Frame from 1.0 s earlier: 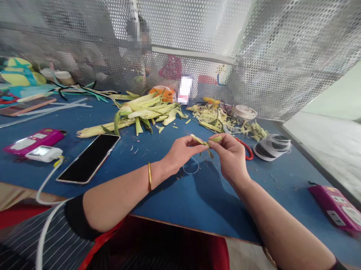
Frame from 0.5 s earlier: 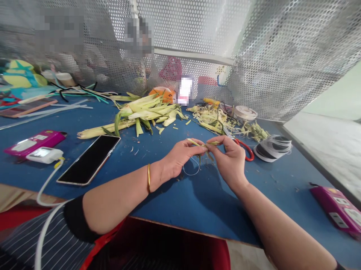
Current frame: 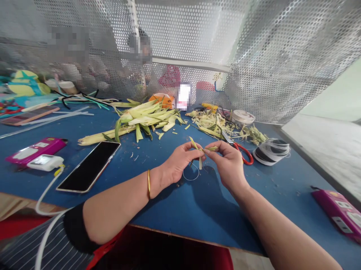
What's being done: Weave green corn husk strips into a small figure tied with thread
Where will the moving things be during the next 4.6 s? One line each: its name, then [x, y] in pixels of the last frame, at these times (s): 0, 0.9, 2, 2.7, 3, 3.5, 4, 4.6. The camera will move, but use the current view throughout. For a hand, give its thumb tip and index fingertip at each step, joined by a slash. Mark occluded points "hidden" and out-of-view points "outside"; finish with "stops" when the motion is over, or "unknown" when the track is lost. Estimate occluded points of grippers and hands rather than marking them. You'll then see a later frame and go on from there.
small woven green corn husk figure: [201, 151] [194, 149] [197, 153] [200, 154] [198, 153] [197, 155] stops
left hand: [206, 153]/[203, 151] [199, 148]/[195, 149] [201, 154]/[199, 154] [206, 159]/[203, 155] [200, 154]/[199, 155] [203, 155]/[200, 153] [206, 160]/[205, 156] [204, 160]/[203, 159]
right hand: [205, 150]/[207, 150] [208, 151]/[201, 147] [202, 153]/[203, 156] [204, 155]/[209, 161] [202, 153]/[203, 156] [205, 151]/[204, 157] [204, 155]/[208, 161] [202, 152]/[208, 162]

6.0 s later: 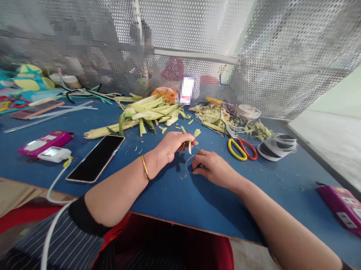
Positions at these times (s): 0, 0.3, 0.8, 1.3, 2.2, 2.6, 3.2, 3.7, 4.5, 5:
small woven green corn husk figure: [188, 141] [189, 143] [189, 144] [192, 147] [193, 150] [194, 151] [195, 154] [198, 157] [203, 148] [193, 143]
short piece of white thread: [190, 165] [193, 165] [188, 163] [204, 157] [204, 148] [203, 148] [202, 151] hidden hidden [201, 154]
left hand: [195, 139]/[195, 142] [196, 139]/[196, 143] [196, 140]/[197, 143] [199, 143]/[200, 146] [199, 145]/[200, 147] [200, 145]/[199, 146] [202, 151]/[201, 153] [209, 153]/[204, 158] [205, 153]/[207, 154] [200, 140]/[198, 138]
right hand: [195, 168]/[195, 169] [200, 151]/[203, 155] [193, 166]/[195, 171] [203, 145]/[207, 151] [208, 147]/[209, 151] [209, 147]/[208, 151] [207, 148]/[204, 152] [207, 148]/[207, 151] [204, 149]/[209, 155] [205, 150]/[205, 154]

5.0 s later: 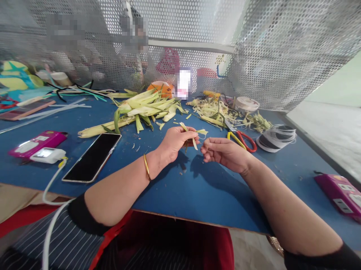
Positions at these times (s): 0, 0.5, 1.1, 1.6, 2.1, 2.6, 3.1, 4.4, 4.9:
small woven green corn husk figure: [192, 138] [191, 141] [198, 150] [203, 146] [207, 149] [195, 136] [195, 138] [205, 144] [196, 138]
short piece of white thread: [200, 149] [200, 144] hidden hidden hidden [205, 139] [201, 145] hidden hidden
left hand: [198, 134]/[196, 133] [197, 137]/[196, 136] [211, 152]/[207, 151] [210, 153]/[205, 146] [210, 156]/[215, 153] [200, 136]/[198, 133] [200, 140]/[199, 137] [209, 149]/[211, 146] [199, 141]/[201, 141]

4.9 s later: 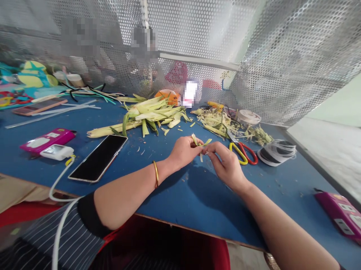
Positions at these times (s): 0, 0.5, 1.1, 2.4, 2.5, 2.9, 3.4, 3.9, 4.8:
small woven green corn husk figure: [200, 146] [200, 148] [213, 160] [207, 158] [208, 161] [199, 165] [197, 171] [201, 173] [200, 172]
short piece of white thread: hidden [207, 150] hidden [198, 148] [197, 149] hidden hidden hidden [195, 162]
left hand: [203, 149]/[205, 149] [202, 152]/[206, 152] [217, 167]/[211, 154] [196, 156]/[197, 158] [195, 160]/[197, 162] [194, 162]/[194, 166] [199, 166]/[194, 166] [199, 167]/[196, 167] [194, 162]/[187, 165]
right hand: [209, 153]/[206, 157] [211, 148]/[213, 154] [212, 149]/[214, 153] [208, 151]/[211, 155] [206, 154]/[210, 157] [204, 162]/[204, 165] [203, 164]/[206, 167] [203, 162]/[202, 164] [200, 164]/[204, 167]

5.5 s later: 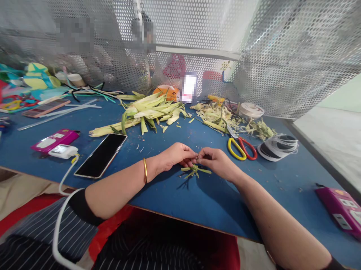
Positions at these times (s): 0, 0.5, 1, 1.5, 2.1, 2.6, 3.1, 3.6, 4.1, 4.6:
left hand: [200, 155]/[197, 160] [197, 163]/[198, 160] [199, 164]/[198, 163] [197, 163]/[197, 163] [199, 160]/[197, 160] stops
right hand: [197, 160]/[200, 163] [196, 156]/[199, 159] [199, 156]/[197, 157] [199, 157]/[200, 161] [198, 153]/[198, 150] [197, 152]/[201, 156] [197, 160]/[199, 164] [197, 160]/[199, 162] [201, 157]/[202, 163] [197, 163]/[196, 161]

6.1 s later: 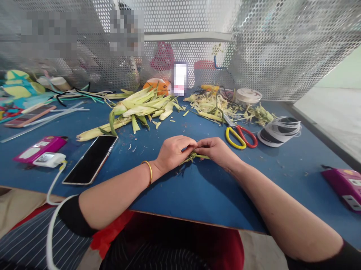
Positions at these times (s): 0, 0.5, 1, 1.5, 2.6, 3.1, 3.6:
left hand: [194, 145]/[197, 148] [193, 146]/[194, 149] [185, 144]/[183, 149] [182, 144]/[183, 148] [188, 146]/[190, 151] [189, 145]/[188, 149] [189, 151]/[192, 149]
right hand: [193, 152]/[193, 152] [198, 151]/[198, 152] [207, 160]/[207, 161] [200, 150]/[201, 151] [202, 152]/[201, 154] [192, 150]/[193, 149] [193, 143]/[197, 145]

